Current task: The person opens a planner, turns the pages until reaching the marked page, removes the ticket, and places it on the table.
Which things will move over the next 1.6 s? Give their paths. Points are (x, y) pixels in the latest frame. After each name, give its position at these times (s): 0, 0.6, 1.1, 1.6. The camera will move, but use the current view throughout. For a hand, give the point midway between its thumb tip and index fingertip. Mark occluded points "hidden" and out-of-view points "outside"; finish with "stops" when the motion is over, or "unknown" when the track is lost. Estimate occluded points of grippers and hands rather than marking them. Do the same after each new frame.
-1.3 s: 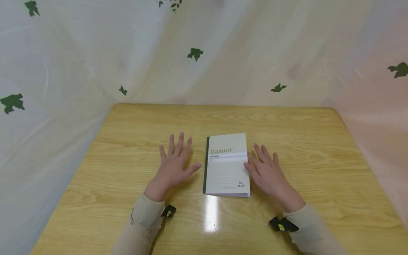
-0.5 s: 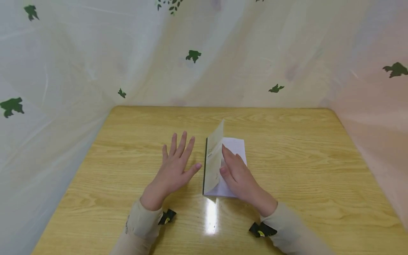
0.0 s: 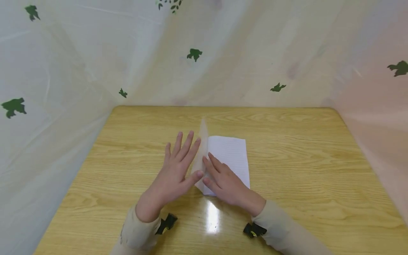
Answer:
white lined planner notebook: (221, 165) (211, 163) (208, 164) (207, 165)
left hand: (202, 155) (199, 174) (195, 175) unknown
right hand: (204, 167) (201, 176) (214, 166) (228, 150)

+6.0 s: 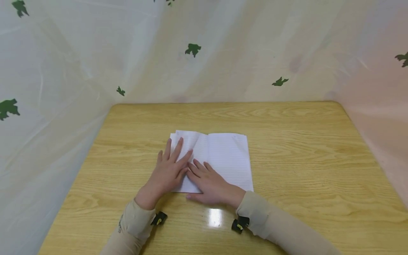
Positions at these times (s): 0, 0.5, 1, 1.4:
left hand: (190, 160) (190, 165) (192, 170) (192, 171)
right hand: (186, 182) (190, 183) (208, 164) (227, 141)

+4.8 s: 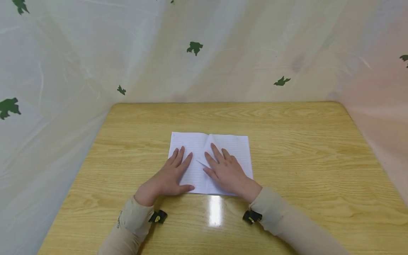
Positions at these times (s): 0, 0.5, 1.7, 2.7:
right hand: (206, 161) (205, 162) (197, 169) (196, 178)

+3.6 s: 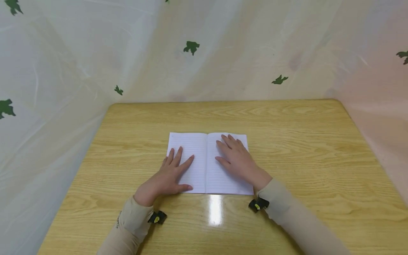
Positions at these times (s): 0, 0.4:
right hand: (217, 150) (230, 140)

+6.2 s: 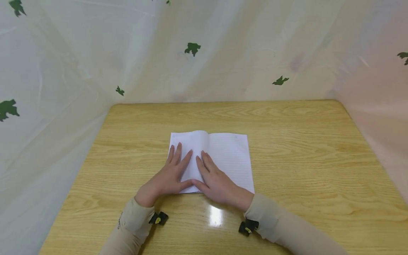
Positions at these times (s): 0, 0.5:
right hand: (196, 168) (197, 177)

